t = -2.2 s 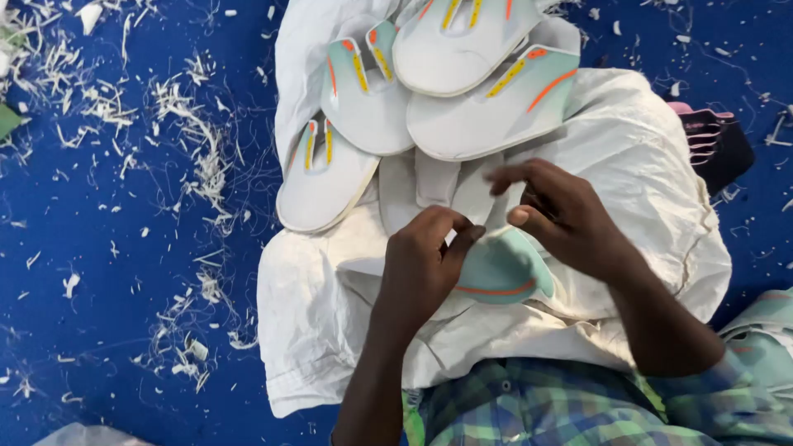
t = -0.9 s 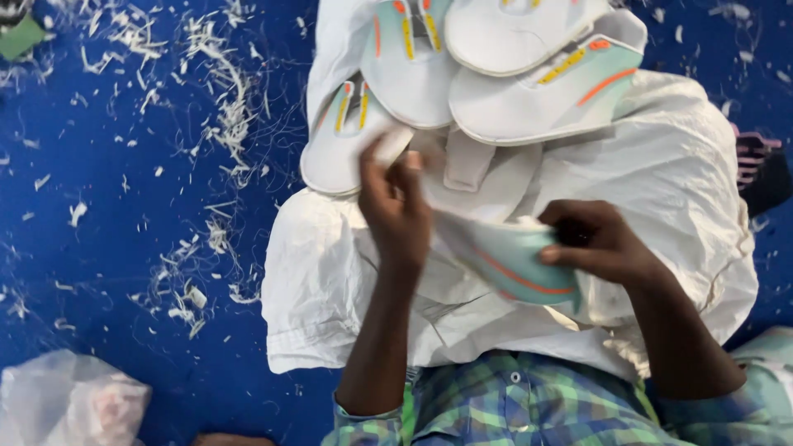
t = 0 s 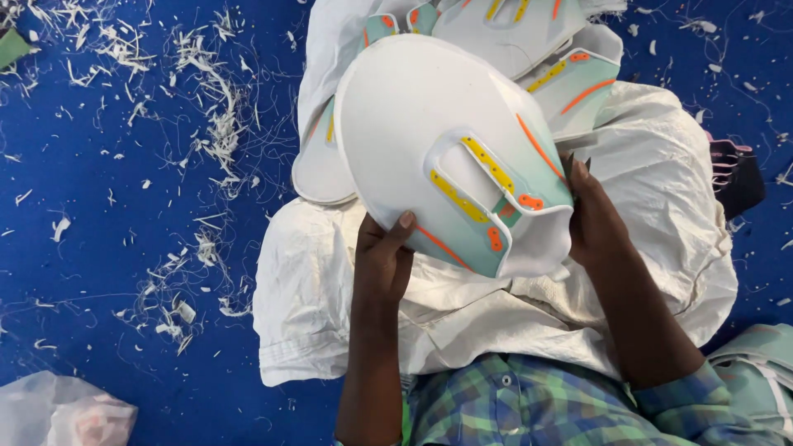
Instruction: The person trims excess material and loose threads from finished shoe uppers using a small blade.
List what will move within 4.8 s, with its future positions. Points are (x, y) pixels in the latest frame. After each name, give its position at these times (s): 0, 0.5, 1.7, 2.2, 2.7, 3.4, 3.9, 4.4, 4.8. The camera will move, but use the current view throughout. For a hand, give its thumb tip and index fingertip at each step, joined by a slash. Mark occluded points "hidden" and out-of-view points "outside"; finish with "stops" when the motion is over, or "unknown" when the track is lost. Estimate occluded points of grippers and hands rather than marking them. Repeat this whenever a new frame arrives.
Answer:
white and mint shoe upper: (452, 155) (473, 177) (452, 241) (489, 253) (491, 251) (472, 228) stops
small dark thread snips: (579, 171) (554, 214) hidden (564, 191) (540, 184) (526, 200) (523, 225) (481, 245) (478, 247)
left hand: (408, 216)/(403, 192) (364, 210)/(361, 186) (379, 229)/(343, 191) (498, 167)/(493, 165) (499, 154)/(492, 158) (464, 261)/(454, 214) (474, 245)/(471, 242) (466, 226)/(462, 233) (468, 228)/(462, 235)
right hand: (580, 166)/(539, 155) (562, 147)/(547, 168) (541, 191)/(521, 179) (539, 200)/(551, 161) (519, 191)/(518, 182) (512, 215)/(510, 184) (508, 236)/(504, 208) (489, 253)/(489, 243) (490, 253)/(488, 248)

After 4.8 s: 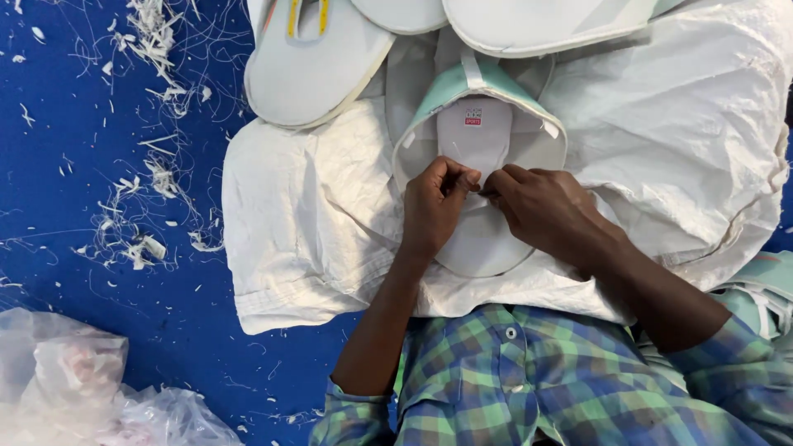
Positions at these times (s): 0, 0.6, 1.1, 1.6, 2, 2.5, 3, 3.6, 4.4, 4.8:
white and mint shoe upper: (480, 165) (480, 161) (478, 158) (471, 152) (461, 155) (473, 156) (463, 146) (426, 142) (389, 133) (431, 144)
small dark thread snips: (487, 193) (507, 184) (476, 185) (534, 145) (560, 123) (593, 122) (580, 126) (571, 156) (624, 140) (548, 134)
left hand: (476, 173)/(468, 179) (476, 200)/(469, 177) (454, 163)/(449, 167) (298, 172)/(300, 178) (218, 198)/(188, 203) (356, 181)/(358, 176) (371, 251)/(386, 181) (341, 190)/(392, 121) (359, 170)/(347, 123) (357, 162)/(327, 119)
right hand: (500, 201)/(498, 195) (511, 194)/(514, 179) (480, 195)/(483, 176) (510, 155)/(520, 126) (528, 126)/(533, 90) (556, 125)/(562, 93) (540, 129)/(555, 94) (537, 136)/(553, 124) (599, 124)/(601, 114) (523, 135)/(527, 110)

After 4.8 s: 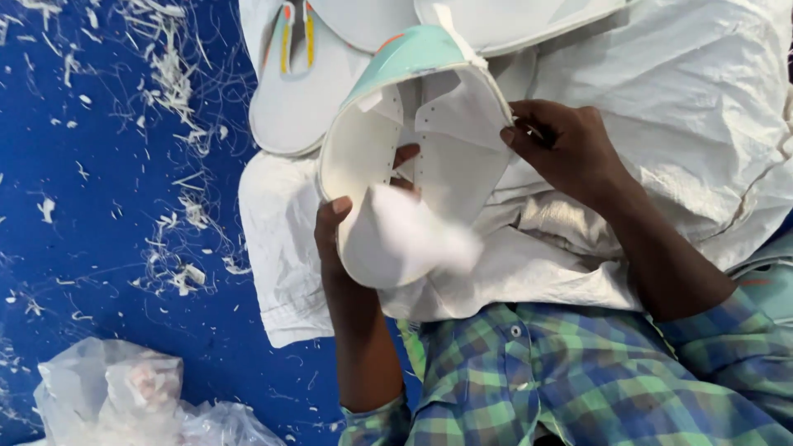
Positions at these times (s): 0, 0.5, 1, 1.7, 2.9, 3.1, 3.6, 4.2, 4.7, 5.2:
white and mint shoe upper: (415, 155) (395, 165) (411, 161) (408, 166) (431, 172) (428, 174) (460, 117) (417, 135) (426, 124) (505, 173)
small dark thread snips: (533, 130) (519, 139) (527, 138) (498, 159) (507, 138) (517, 122) (604, 87) (547, 140) hidden hidden
left hand: (343, 183)/(312, 143) (482, 175)/(480, 150) (471, 162)/(470, 158) (474, 167)/(472, 162) (357, 173)/(363, 174) (208, 207)/(132, 212) (404, 194)/(397, 170) (337, 212)/(353, 158) (308, 257)/(320, 218) (336, 189)/(361, 122)
right hand: (508, 135)/(510, 108) (494, 145)/(490, 113) (513, 158)/(516, 107) (508, 165)/(494, 154) (484, 157)/(486, 102) (500, 135)/(496, 99) (561, 82)/(581, 26) (501, 147)/(507, 111) (509, 145)/(510, 117) (584, 150)/(574, 106)

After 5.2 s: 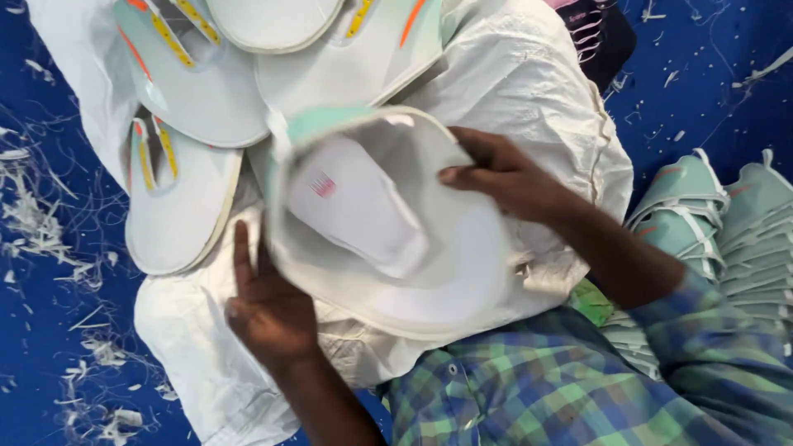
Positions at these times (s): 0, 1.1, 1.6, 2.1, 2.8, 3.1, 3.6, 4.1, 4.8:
white and mint shoe upper: (353, 56) (353, 56) (352, 15) (359, 87) (312, 229) (298, 276) (282, 305) (292, 333) (300, 282)
white and mint shoe upper: (275, 19) (275, 19) (275, 19) (275, 19) (275, 19) (295, 179) (327, 137) (310, 115) (310, 115)
left hand: (228, 305)/(241, 223) (418, 429)/(412, 423) (419, 406)/(418, 400) unknown
right hand: (445, 179)/(425, 140) (436, 86)/(403, 49) (437, 12)/outside outside (323, 212)/(304, 191) (328, 184)/(298, 152) (311, 189)/(302, 175) (324, 238)/(294, 235) (327, 194)/(311, 191)

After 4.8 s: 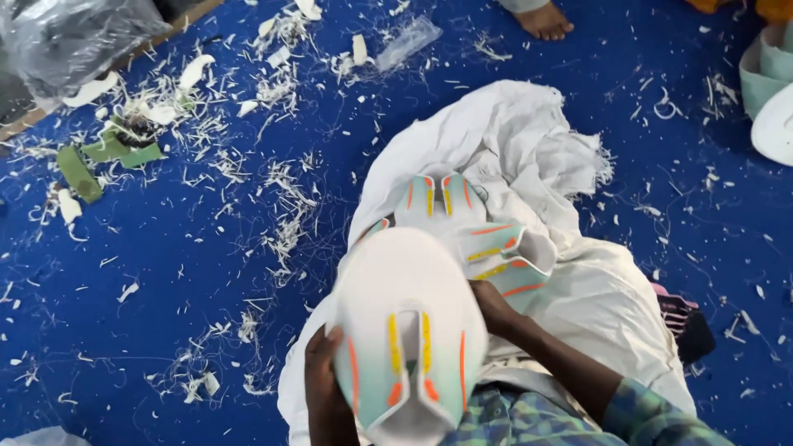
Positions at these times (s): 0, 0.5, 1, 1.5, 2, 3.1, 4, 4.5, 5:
white and mint shoe upper: (409, 334) (470, 288) (463, 300) (456, 316) (454, 315) (457, 304) (457, 304) (462, 307) (492, 295)
small dark thread snips: hidden hidden hidden (498, 297) (474, 299) (490, 286) (470, 287) (510, 252) (557, 245)
left hand: (336, 329)/(343, 316) (414, 302)/(418, 298) (480, 293)/(473, 278) (464, 277)/(456, 280) (468, 281)/(461, 283) (389, 267)/(368, 263) (422, 276)/(420, 277) (403, 249)/(404, 256) (434, 306)/(438, 288)
right hand: (454, 304)/(446, 297) (504, 262)/(505, 245) (498, 286)/(503, 275) (497, 299)/(491, 278) (475, 305)/(471, 297) (487, 292)/(482, 282) (467, 291)/(464, 279) (492, 265)/(497, 255) (538, 233)/(540, 235)

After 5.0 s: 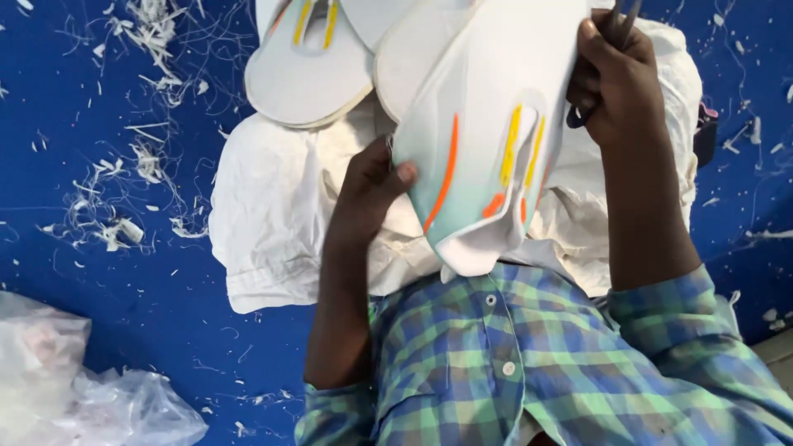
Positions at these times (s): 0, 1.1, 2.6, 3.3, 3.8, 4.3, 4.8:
white and mint shoe upper: (489, 136) (458, 175) (443, 187) (445, 194) (443, 195) (458, 189) (458, 192)
small dark thread snips: (607, 56) (588, 204) (494, 207) (505, 189) (514, 184) (539, 167) (500, 227)
left hand: (406, 161)/(410, 125) (464, 186)/(465, 165) (456, 206)/(444, 201) (437, 187)/(408, 145) (360, 169)/(351, 159) (444, 222)/(443, 211) (453, 213)/(446, 205)
right hand: (585, 28)/(586, 32) (572, 210)/(568, 194) (474, 218)/(471, 188) (510, 186)/(498, 174) (483, 218)/(480, 173) (507, 196)/(509, 157) (484, 234)/(486, 205)

